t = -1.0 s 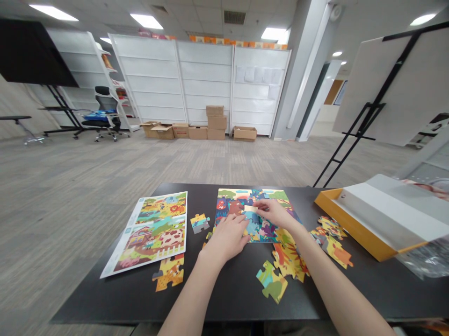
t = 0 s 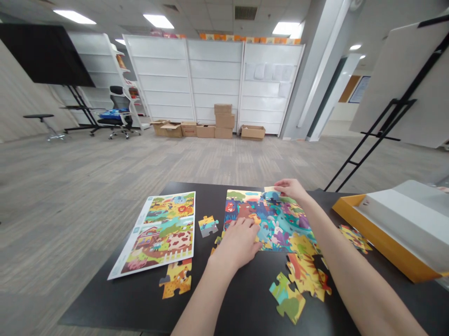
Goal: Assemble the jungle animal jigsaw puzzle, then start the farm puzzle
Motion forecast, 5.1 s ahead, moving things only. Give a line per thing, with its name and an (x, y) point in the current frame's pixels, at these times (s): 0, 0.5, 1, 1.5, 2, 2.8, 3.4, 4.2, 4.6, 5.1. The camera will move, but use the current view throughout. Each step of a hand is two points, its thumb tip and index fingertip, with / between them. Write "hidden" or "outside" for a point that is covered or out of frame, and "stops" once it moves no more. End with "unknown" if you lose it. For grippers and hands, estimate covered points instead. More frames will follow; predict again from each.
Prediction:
right hand: (271, 188)/(274, 188) (271, 192)/(272, 191) (269, 195)/(269, 193) (269, 200)/(267, 196) (278, 199)/(275, 196) (276, 203)/(273, 196) (278, 201)/(277, 199) stops

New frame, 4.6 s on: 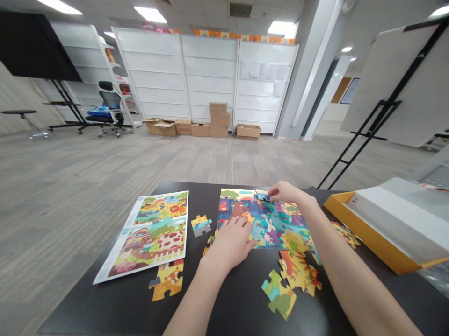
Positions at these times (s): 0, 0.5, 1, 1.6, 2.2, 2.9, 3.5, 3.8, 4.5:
blue elephant puzzle piece: (258, 220) (258, 220) (258, 220) (258, 220) (258, 220) (266, 223) (268, 205) stops
left hand: (254, 241)/(253, 231) (254, 241)/(254, 230) (254, 241)/(253, 230) (254, 241)/(253, 230) (254, 241)/(253, 229) (259, 236)/(254, 218) (258, 234)/(257, 219) (259, 235)/(257, 225) (259, 235)/(258, 224)
right hand: (272, 199)/(268, 198) (272, 201)/(267, 198) (274, 201)/(268, 197) (274, 203)/(269, 202) (270, 198)/(266, 194) (267, 237)/(260, 221) (273, 215)/(270, 205) (273, 213)/(269, 205) (266, 213)/(263, 203)

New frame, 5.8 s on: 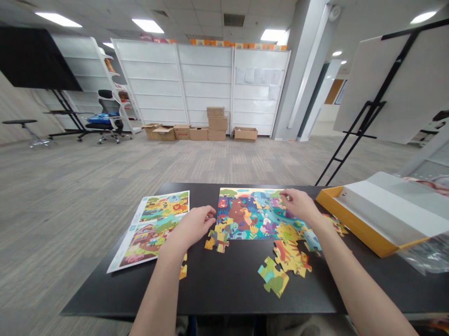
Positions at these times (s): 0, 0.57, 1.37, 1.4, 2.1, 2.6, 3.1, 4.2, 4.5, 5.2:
orange giraffe puzzle piece: (183, 268) (183, 268) (183, 268) (183, 268) (175, 268) (178, 270) (234, 246) (249, 248) stops
light blue and yellow puzzle piece: (312, 242) (312, 242) (312, 242) (312, 242) (312, 242) (312, 242) (312, 242) (309, 231) (267, 208) (256, 200)
left hand: (211, 217)/(214, 214) (202, 226)/(202, 211) (198, 225)/(200, 214) (197, 226)/(198, 217) (166, 281)/(171, 261) (172, 283)/(177, 264) (230, 256)/(234, 232) (249, 255)/(253, 235) (258, 219)/(258, 216) (251, 209)/(250, 209)
right hand: (283, 197)/(280, 197) (278, 199)/(276, 202) (277, 200)/(275, 203) (276, 200)/(275, 203) (275, 201)/(273, 204) (274, 201)/(273, 205) (282, 199)/(282, 203) (304, 229)/(298, 222) (267, 216)/(261, 203) (259, 204)/(259, 195)

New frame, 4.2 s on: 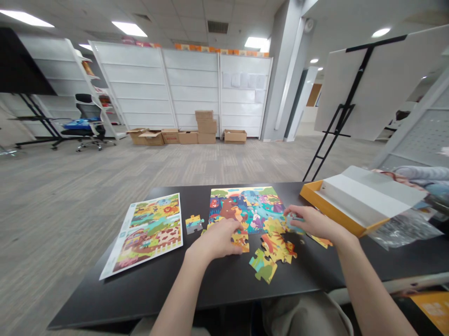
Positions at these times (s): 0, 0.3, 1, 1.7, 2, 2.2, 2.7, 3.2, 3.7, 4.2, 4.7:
light blue and yellow puzzle piece: (293, 222) (254, 204) (245, 198) (264, 196) (262, 197) stops
left hand: (240, 249)/(243, 231) (247, 215)/(247, 212) (240, 207)/(239, 206) (234, 212)/(235, 211) (235, 214)/(235, 213) (237, 215)/(236, 214) (235, 216)/(234, 215) (238, 216)/(237, 217) (237, 217)/(236, 219) (234, 229)/(237, 222) (234, 256)/(236, 235)
right hand: (290, 221)/(285, 216) (255, 211)/(250, 200) (248, 201)/(248, 193) (267, 196)/(268, 192) (266, 197)/(265, 193) (266, 197)/(264, 193) (263, 198)/(261, 197) (260, 202)/(260, 200) (265, 200)/(264, 200) (281, 230)/(277, 217) (281, 234)/(277, 220)

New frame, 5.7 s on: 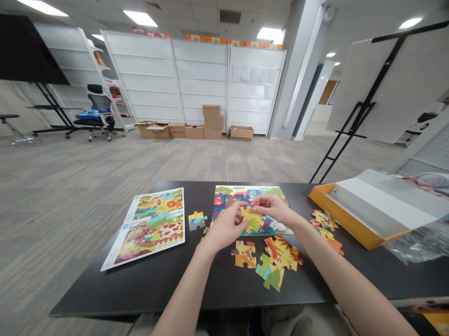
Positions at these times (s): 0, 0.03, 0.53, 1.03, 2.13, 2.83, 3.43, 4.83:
yellow-green puzzle piece: (252, 219) (252, 219) (253, 214) (249, 209) (256, 224) (257, 222) (257, 221) (259, 225)
left hand: (248, 223)/(250, 207) (249, 222)/(249, 204) (245, 211)/(244, 219) (242, 214)/(242, 224) (254, 235)/(254, 218) (221, 220)/(223, 212) (166, 226)/(160, 216) (245, 206)/(233, 204)
right hand: (252, 209)/(252, 207) (253, 209)/(251, 206) (253, 201)/(253, 203) (252, 205)/(252, 201) (255, 218)/(258, 218) (256, 216)/(259, 217) (256, 217)/(260, 217) (259, 221)/(263, 220)

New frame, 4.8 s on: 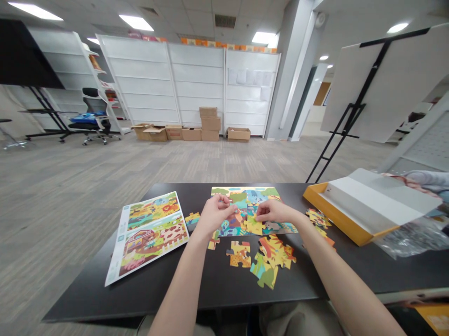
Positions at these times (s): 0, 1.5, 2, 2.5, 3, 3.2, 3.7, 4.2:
green and turquoise puzzle piece: (239, 201) (239, 219) (241, 223) (239, 216) stops
left hand: (239, 206)/(228, 204) (238, 211)/(234, 206) (244, 214)/(237, 206) (235, 229)/(238, 205) (235, 224)/(237, 201) (235, 224)/(236, 203) (231, 226)/(234, 208) (231, 226)/(233, 207)
right hand: (255, 221)/(259, 220) (251, 210)/(253, 213) (243, 217)/(241, 212) (242, 211)/(243, 208) stops

